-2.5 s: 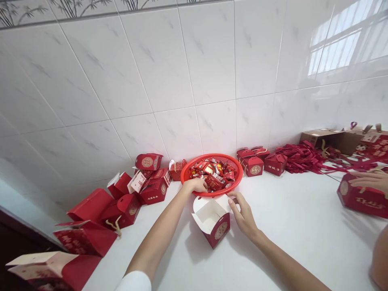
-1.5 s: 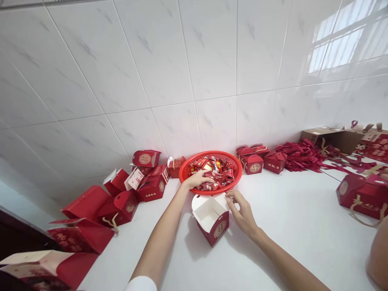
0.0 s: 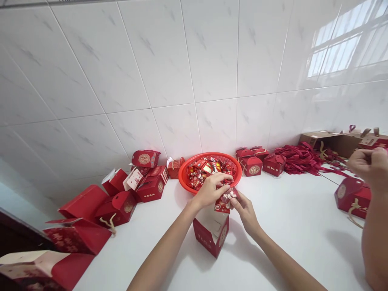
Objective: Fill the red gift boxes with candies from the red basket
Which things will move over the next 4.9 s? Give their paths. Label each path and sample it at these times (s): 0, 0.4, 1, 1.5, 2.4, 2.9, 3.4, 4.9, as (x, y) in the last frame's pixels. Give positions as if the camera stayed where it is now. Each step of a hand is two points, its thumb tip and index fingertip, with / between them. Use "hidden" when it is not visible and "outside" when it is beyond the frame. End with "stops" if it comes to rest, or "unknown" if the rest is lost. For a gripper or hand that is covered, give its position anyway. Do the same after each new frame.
red gift box with gold round emblem: (212, 230) (212, 230) (212, 230) (212, 230) (212, 230) (212, 230) (212, 230) (209, 238)
bunch of dark red candy packets: (225, 200) (232, 199) (237, 195) (239, 194) (239, 193) (239, 193) (237, 197) (222, 199)
small red wrapped candy: hidden hidden hidden hidden (214, 176) (210, 170) (210, 233) (210, 233)
left hand: (229, 185)/(234, 179) (222, 179)/(225, 173) (210, 192)/(217, 189) (215, 183)/(217, 186) (216, 181)/(218, 175) (214, 170)/(207, 175) (201, 201)/(210, 195) (195, 213)/(203, 204)
right hand: (231, 197)/(226, 198) (229, 196)/(228, 203) (234, 193)/(234, 197) (236, 192)/(235, 196) (236, 192)/(236, 196) (236, 192)/(236, 197) (232, 195)/(234, 200) (216, 197)/(220, 201)

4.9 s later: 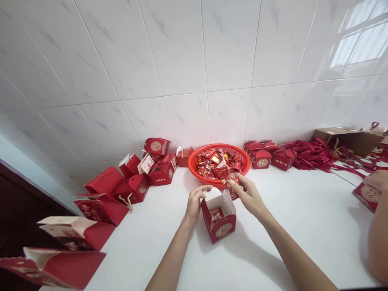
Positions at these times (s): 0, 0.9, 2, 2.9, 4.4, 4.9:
red gift box with gold round emblem: (219, 218) (221, 219) (222, 212) (266, 169) (268, 166) (268, 166)
bunch of dark red candy packets: (232, 185) (221, 215) hidden hidden hidden hidden
left hand: (204, 197)/(212, 190) (208, 206)/(216, 191) (221, 202)/(220, 197) (220, 201)/(224, 199) unknown
right hand: (227, 182)/(230, 188) (234, 204)/(230, 198) (219, 221)/(221, 196) (261, 165)/(272, 161) (212, 239)/(203, 230) (214, 234)/(207, 224)

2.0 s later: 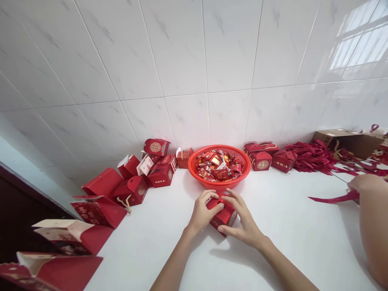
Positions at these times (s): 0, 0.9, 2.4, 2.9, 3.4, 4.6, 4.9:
red gift box with gold round emblem: (222, 214) (266, 170) (268, 168) stops
red gift box with wedding couple picture: (58, 271) (58, 271) hidden hidden (140, 215) (216, 207) (216, 208)
right hand: (219, 224)/(221, 198) (261, 167)/(272, 163) (211, 242)/(203, 233) (214, 237)/(206, 227) (218, 219)/(213, 212) (227, 209)/(227, 195) (235, 203)/(232, 193)

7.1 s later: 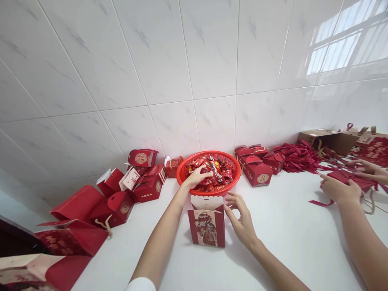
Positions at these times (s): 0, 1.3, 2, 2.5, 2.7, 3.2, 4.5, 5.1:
bunch of red and pink candy packets: hidden hidden (204, 168) (236, 191) (237, 200) (235, 211) (232, 202) (234, 201)
left hand: (216, 173)/(213, 168) (210, 175)/(210, 168) (209, 169)/(209, 164) (237, 192)/(241, 186) (238, 200)/(243, 195) (202, 179)/(204, 175) (203, 189)/(209, 184) (205, 173)/(206, 164)
right hand: (226, 205)/(225, 202) (226, 205)/(224, 203) (226, 204)/(224, 202) (237, 193)/(229, 192) (238, 191)/(229, 192) (233, 193)/(232, 199) (232, 205)/(231, 194) (233, 203)/(234, 192)

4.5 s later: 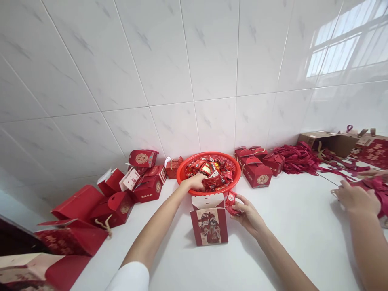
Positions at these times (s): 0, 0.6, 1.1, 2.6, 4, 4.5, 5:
red and white wrapped candy: hidden (202, 169) (203, 169) (203, 167) (202, 195) hidden hidden
left hand: (203, 190)/(209, 185) (205, 173)/(206, 164) (206, 174)/(205, 166) (206, 168)/(203, 167) (200, 198)/(200, 196) (199, 199)/(202, 195) (193, 182)/(197, 180)

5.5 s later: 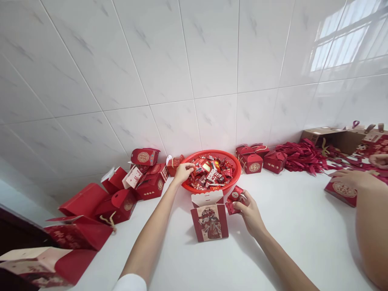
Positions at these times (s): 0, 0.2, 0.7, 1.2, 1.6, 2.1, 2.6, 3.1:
bunch of red and pink candy packets: (235, 200) (234, 200) (234, 202) (242, 194) (214, 190) hidden hidden hidden
red candy packet with white label: (198, 169) (197, 168) (204, 196) hidden hidden hidden hidden hidden
left hand: (194, 170)/(196, 167) (193, 168)/(192, 164) (197, 193)/(205, 191) (198, 201)/(202, 201) (204, 208)/(206, 195) (203, 206)/(205, 196) (200, 207)/(195, 190) (201, 212)/(202, 211)
right hand: (233, 203)/(233, 193) (232, 203)/(232, 193) (232, 206)/(231, 195) (237, 192)/(239, 187) (211, 188)/(213, 185) (217, 192)/(217, 186) (221, 205)/(218, 200) (223, 205)/(219, 205)

